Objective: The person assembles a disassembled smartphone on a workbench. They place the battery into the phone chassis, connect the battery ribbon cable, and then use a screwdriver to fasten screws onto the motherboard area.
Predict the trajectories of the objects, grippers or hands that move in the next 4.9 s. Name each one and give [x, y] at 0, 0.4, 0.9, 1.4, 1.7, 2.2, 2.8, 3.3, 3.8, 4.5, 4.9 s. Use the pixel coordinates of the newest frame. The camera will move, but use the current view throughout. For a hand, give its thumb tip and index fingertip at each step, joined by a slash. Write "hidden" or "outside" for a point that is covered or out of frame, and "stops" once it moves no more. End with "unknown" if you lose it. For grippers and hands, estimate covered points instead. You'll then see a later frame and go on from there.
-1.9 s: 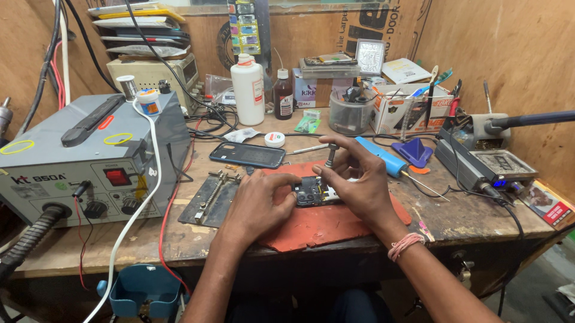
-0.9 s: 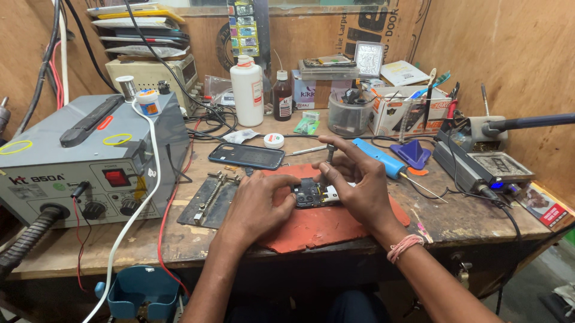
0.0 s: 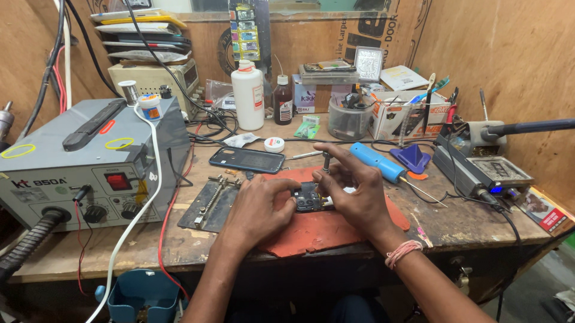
small silver precision screwdriver: [325, 170] [327, 169] [323, 171] [323, 169] [329, 165] [296, 182] [300, 183] [315, 166] [333, 160] [328, 166] [325, 167]
left hand: [292, 202]/[295, 187] [291, 202]/[295, 188] [290, 201]/[295, 187] [276, 188]/[289, 174] [248, 177]/[256, 164] [257, 180]/[259, 168] [259, 182]/[260, 171] [272, 183]/[270, 174] [279, 186]/[276, 177] [280, 187]/[278, 178] [277, 190]/[283, 186]
right hand: [316, 177]/[318, 144] [314, 174]/[319, 142] [312, 180]/[316, 145] [316, 177]/[318, 142] [325, 166]/[331, 135] [308, 182]/[310, 175] [308, 184]/[310, 177] [326, 165]/[326, 159] [349, 155]/[343, 141] [332, 165]/[336, 150] [331, 167]/[340, 145]

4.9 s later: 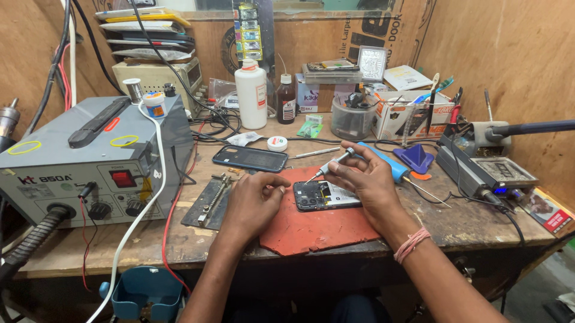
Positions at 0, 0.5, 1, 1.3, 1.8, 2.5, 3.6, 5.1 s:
small silver precision screwdriver: [329, 166] [322, 167] [319, 165] [319, 165] [320, 166] [326, 162] [319, 161] [301, 154]
right hand: [334, 166]/[344, 145] [325, 164]/[334, 146] [322, 163]/[333, 145] [323, 163]/[333, 146] [324, 162]/[334, 147] [332, 158]/[342, 143] [323, 156]/[335, 134] [292, 159]/[296, 125]

